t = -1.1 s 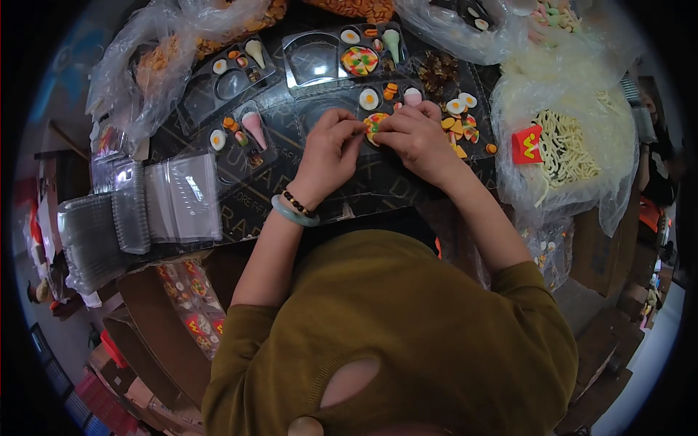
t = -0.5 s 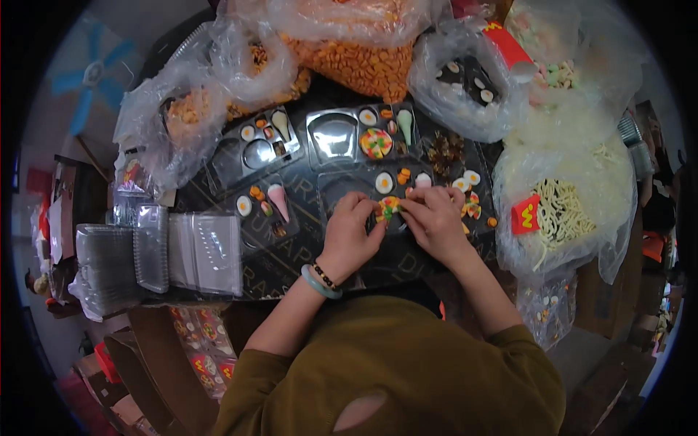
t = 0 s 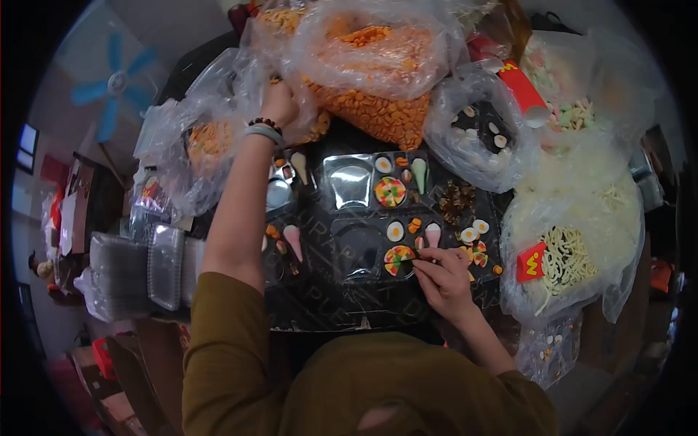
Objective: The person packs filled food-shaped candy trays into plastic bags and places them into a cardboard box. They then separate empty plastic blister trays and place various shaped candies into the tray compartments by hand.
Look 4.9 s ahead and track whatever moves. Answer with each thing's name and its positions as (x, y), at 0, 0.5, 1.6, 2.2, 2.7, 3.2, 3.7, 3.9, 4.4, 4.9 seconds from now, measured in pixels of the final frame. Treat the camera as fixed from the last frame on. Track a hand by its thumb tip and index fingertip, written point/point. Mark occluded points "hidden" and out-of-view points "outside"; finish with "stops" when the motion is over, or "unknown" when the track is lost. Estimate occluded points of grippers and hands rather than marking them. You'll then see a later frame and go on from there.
handful of pizza-slice candies: hidden hidden hidden hidden (314, 258) (383, 272) (369, 265) (380, 262) stops
left hand: (291, 99)/(291, 99) (281, 99)/(278, 97) (223, 138)/(222, 131) (197, 130)/(197, 129) (309, 237)/(327, 228) (398, 277)/(401, 258) (388, 268)/(384, 261) (393, 267)/(389, 254) (392, 268)/(390, 245) (395, 272)/(390, 266)
right hand: (418, 272)/(416, 264) (419, 275)/(417, 265) (398, 273)/(395, 265) (407, 286)/(406, 278) (393, 272)/(391, 255) (408, 272)/(401, 261) (419, 272)/(415, 265) (420, 278)/(412, 275) (420, 266)/(416, 261) (410, 272)/(410, 266)

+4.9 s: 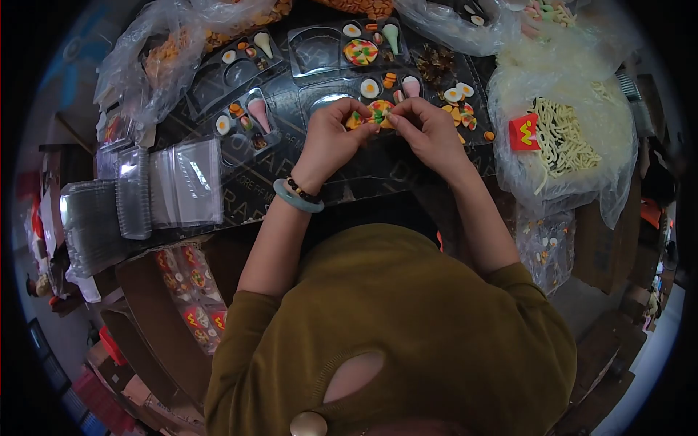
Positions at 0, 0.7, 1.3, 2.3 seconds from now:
handful of pizza-slice candies: (354, 120) (356, 117) (354, 115) (241, 152)
pizza-slice candy: (386, 120) (380, 124) (383, 125) (352, 132)
left hand: (375, 124)/(369, 119) (370, 123)/(360, 116) (372, 124)/(360, 115) (255, 149)/(255, 147)
right hand: (392, 121)/(392, 117) (391, 133)/(386, 126) (395, 130)/(393, 127) (256, 138)/(256, 136)

